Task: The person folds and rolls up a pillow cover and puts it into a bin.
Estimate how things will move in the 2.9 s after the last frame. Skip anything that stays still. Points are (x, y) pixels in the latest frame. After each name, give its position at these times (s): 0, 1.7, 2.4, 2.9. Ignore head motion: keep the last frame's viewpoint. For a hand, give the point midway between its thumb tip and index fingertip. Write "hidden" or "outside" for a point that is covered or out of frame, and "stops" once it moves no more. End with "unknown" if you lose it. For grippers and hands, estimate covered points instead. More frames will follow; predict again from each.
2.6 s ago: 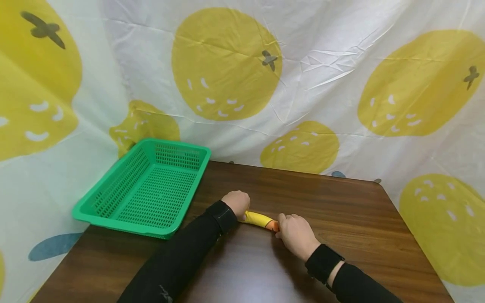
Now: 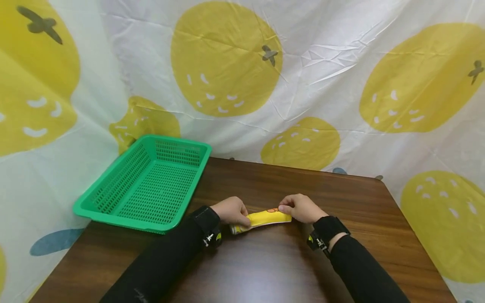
yellow pillow cover: (262, 219) (174, 165) (179, 199) (179, 200)
left hand: (242, 221) (179, 163) (180, 194) (178, 199)
right hand: (273, 205) (274, 213) (287, 223) (286, 227)

